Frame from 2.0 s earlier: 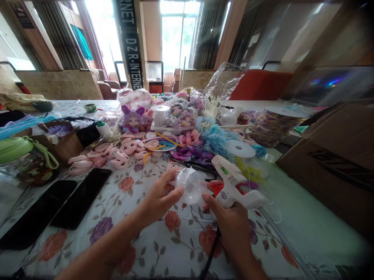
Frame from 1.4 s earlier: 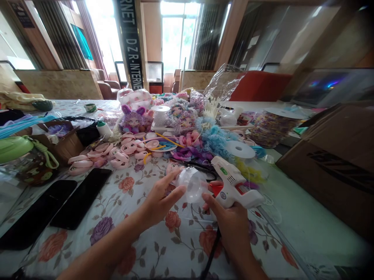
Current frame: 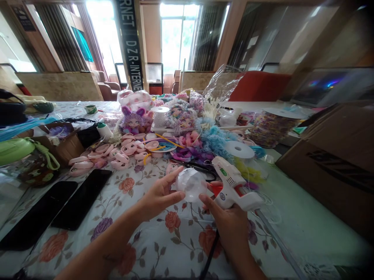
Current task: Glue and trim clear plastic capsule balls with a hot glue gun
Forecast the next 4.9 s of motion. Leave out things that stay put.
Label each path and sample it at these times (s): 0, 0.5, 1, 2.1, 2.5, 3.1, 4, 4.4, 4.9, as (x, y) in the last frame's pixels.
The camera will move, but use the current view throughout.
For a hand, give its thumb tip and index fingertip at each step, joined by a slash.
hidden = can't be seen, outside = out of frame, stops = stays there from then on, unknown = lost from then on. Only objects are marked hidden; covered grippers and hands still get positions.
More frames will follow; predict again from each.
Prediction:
white hot glue gun: (231, 186) (231, 185) (229, 185) (227, 187) stops
left hand: (187, 193)/(185, 166) (190, 198)/(185, 166) (185, 187)/(185, 166) (184, 185)/(186, 168) (183, 186)/(183, 168) (185, 186)/(185, 168) (187, 189)/(185, 168) (185, 187)/(186, 168) (185, 190)/(185, 170)
right hand: (201, 190)/(209, 184) (201, 190)/(210, 184) (202, 189)/(207, 187) (198, 193)/(204, 195) (199, 191)/(205, 194) (198, 192)/(204, 195) (198, 193)/(203, 199) (199, 191)/(204, 193) (198, 193)/(204, 192)

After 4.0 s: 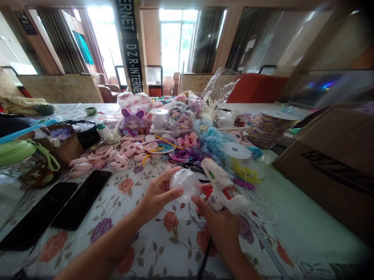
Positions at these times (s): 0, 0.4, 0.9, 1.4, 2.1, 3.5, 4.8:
clear plastic capsule ball: (185, 186) (185, 186) (184, 186) (184, 187) (176, 178) (181, 185) (153, 169)
white hot glue gun: (220, 187) (223, 187) (222, 187) (221, 187) (233, 188) (232, 194) (309, 185)
left hand: (184, 189)/(183, 168) (182, 187)/(183, 169) (182, 190)/(182, 171) (185, 193)/(181, 171) (179, 185)/(173, 161) (196, 204)/(173, 171) (156, 162)/(146, 152)
right hand: (195, 193)/(200, 199) (196, 191)/(202, 193) (195, 192)/(201, 192) (195, 192)/(200, 191) (205, 186)/(209, 186) (195, 201)/(204, 193) (286, 184)/(302, 199)

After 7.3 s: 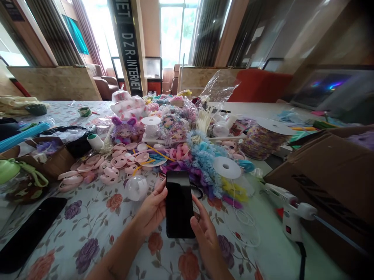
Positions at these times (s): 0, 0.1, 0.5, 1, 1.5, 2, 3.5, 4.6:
black smartphone: (179, 205) (179, 204) (178, 202) (179, 202) (178, 202) (177, 201) (173, 196) (175, 199)
left hand: (169, 189)/(169, 176) (168, 189)/(169, 176) (168, 188)/(169, 176) (168, 189)/(170, 177) (169, 188)/(171, 179) (169, 187)/(171, 182) (162, 185)/(167, 183) (166, 186)/(170, 184)
right hand: (193, 213)/(191, 195) (193, 215)/(191, 195) (191, 216)/(192, 196) (177, 235)/(176, 209) (192, 205)/(176, 209) (191, 209)/(188, 197) (196, 224)/(190, 212) (191, 207)/(185, 194)

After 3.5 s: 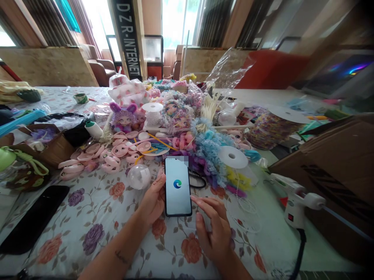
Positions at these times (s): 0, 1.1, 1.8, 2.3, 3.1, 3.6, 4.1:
right hand: (201, 213)/(196, 202) (196, 197)/(191, 184) (200, 211)/(190, 203) (197, 194)/(191, 181) (198, 190)/(193, 180) (196, 188)/(189, 178) (202, 196)/(197, 189)

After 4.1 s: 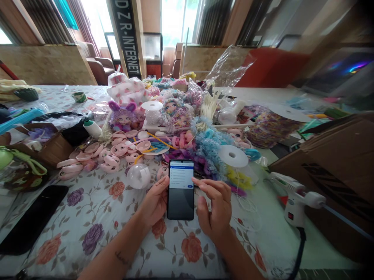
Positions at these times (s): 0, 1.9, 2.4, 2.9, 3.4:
black smartphone: (181, 190) (180, 189) (180, 189) (182, 195) (93, 193)
left hand: (170, 175)/(177, 171) (170, 175)/(172, 171) (170, 175)/(173, 170) (168, 180)/(174, 174) (83, 186)/(89, 180)

